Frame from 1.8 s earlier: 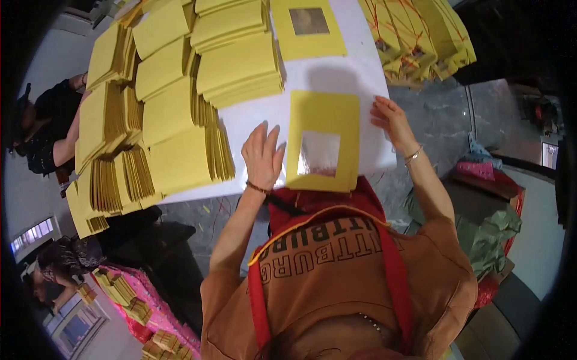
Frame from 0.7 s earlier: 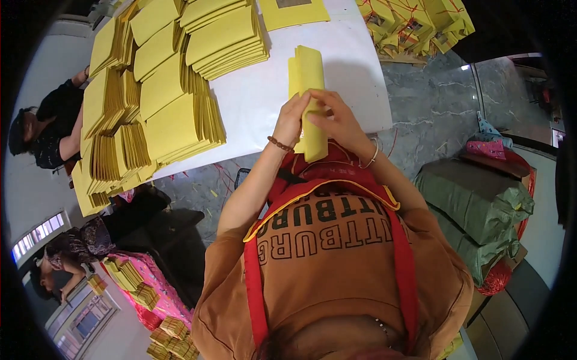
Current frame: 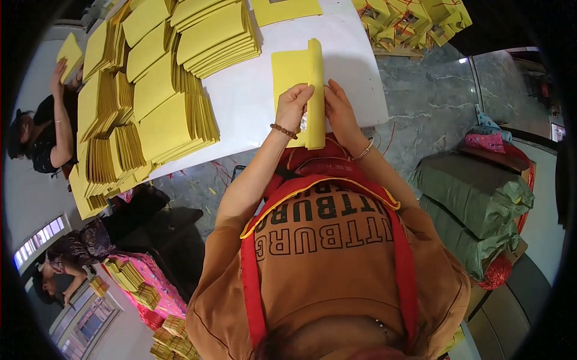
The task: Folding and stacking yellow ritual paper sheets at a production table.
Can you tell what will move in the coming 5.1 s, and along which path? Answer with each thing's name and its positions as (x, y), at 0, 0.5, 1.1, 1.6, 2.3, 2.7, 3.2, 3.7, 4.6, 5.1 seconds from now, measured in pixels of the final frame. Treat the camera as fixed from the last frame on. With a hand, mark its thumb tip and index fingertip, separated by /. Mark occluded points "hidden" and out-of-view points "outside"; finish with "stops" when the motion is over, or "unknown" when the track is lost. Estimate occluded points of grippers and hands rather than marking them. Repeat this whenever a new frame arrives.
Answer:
left hand: (310, 87)/(317, 90) (319, 93)/(321, 89) (324, 100)/(312, 83) (327, 100)/(313, 82) (327, 97)/(316, 81) (314, 88)/(315, 83) (292, 84)/(295, 69) (309, 89)/(307, 81) (317, 91)/(308, 77) (309, 90)/(308, 79)

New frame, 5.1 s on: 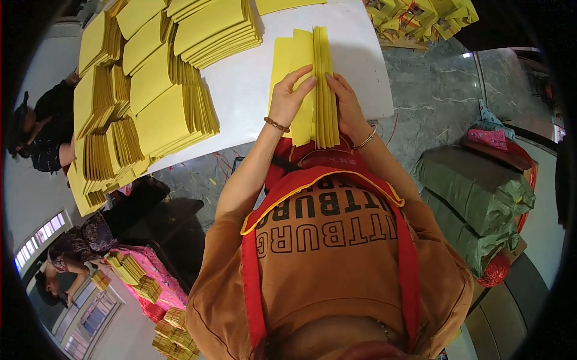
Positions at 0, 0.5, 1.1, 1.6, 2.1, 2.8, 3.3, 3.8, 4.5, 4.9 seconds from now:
left hand: (312, 81)/(311, 70) (308, 79)/(310, 76) (315, 83)/(311, 71) (310, 82)/(308, 72) (305, 84)/(305, 78) (313, 83)/(307, 70) (308, 82)/(304, 72) (301, 81)/(302, 68) (314, 84)/(308, 71) (307, 82)/(306, 70)

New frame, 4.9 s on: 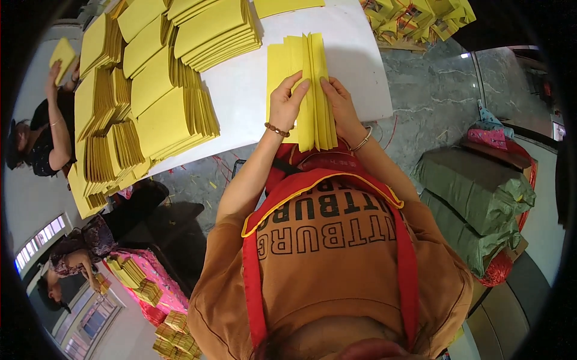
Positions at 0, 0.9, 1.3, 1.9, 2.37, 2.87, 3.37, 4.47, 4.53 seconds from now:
left hand: (307, 84)/(305, 73) (298, 86)/(298, 79) (298, 86)/(299, 71) (304, 85)/(301, 85) (304, 85)/(301, 87) (302, 85)/(301, 85) (316, 91)/(307, 77) (309, 90)/(304, 78) (306, 90)/(302, 79)

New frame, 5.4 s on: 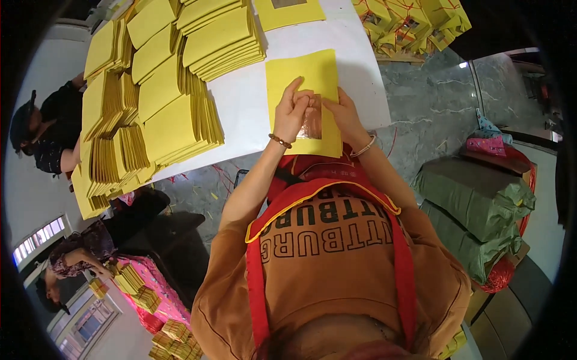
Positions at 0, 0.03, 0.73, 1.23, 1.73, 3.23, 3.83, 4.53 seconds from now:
yellow ritual paper bundle with silver foil: (305, 103) (306, 101) (320, 75) (312, 68) (334, 55) (325, 82) stops
left hand: (304, 95)/(295, 77) (305, 96)/(297, 77) (278, 81)/(274, 70) (281, 80)/(281, 69) (297, 86)/(308, 61) (306, 90)/(292, 74) (297, 91)/(284, 68) (340, 100)/(344, 80)
right hand: (322, 97)/(320, 85) (324, 97)/(323, 84) (373, 79)/(372, 54) (353, 72)/(349, 54) (371, 71)/(366, 66) (351, 100)/(356, 81) (350, 99)/(352, 83) (349, 100)/(351, 84)

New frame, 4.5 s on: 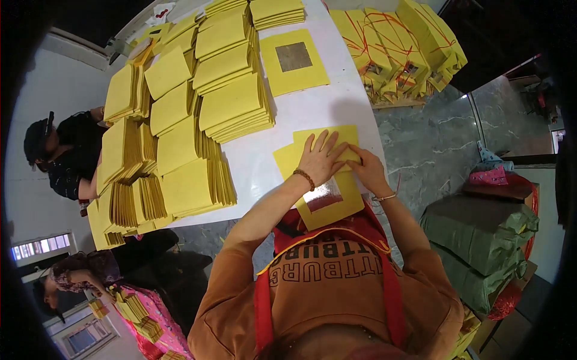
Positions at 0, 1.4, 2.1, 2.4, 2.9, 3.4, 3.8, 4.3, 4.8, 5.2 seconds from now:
yellow ritual paper bundle with silver foil: (326, 147) (325, 145) (326, 138) (302, 31) (277, 10) (252, 13) (230, 12) (276, 9) (272, 11) (281, 3)
left hand: (342, 163)/(345, 144) (326, 178)/(324, 149) (324, 152)/(327, 138) (289, 43)/(297, 27) (272, 17)/(279, 12) (242, 28)/(255, 15) (224, 11)/(229, 3) (266, 18)/(266, 13) (260, 20)/(258, 10) (346, 29)/(344, 16)
right hand: (350, 162)/(352, 146) (325, 162)/(327, 141) (331, 197)/(327, 183) (333, 194)/(331, 177) (332, 199)/(328, 180) (323, 189)/(321, 176) (320, 199)/(315, 188) (331, 194)/(326, 180) (324, 195)/(318, 182) (334, 193)/(331, 171)

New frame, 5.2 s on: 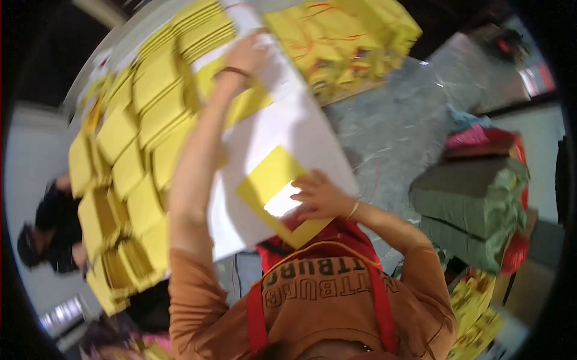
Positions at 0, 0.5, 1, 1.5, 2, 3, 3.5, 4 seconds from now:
thin stack of yellow foil paper: (287, 196) (285, 203) (266, 211) (263, 213) (263, 211) (265, 212) (264, 186) (263, 199)
yellow paper sheet with silver foil: (243, 94) (243, 94) (243, 94) (243, 94) (243, 94) (244, 93) (281, 171) (279, 174)
left hand: (269, 47)/(265, 33) (279, 215)/(271, 197) (281, 205)/(273, 194) (273, 204)/(269, 192) (273, 204)/(270, 195) (272, 210)/(269, 207) (271, 179)/(266, 170) (284, 187)/(278, 176)
right hand: (303, 218)/(294, 198) (305, 205)/(299, 186) (287, 221)/(283, 199) (288, 219)/(283, 210) (286, 207)/(281, 200) (262, 97)/(262, 88) (294, 207)/(284, 175) (283, 228)/(282, 192)

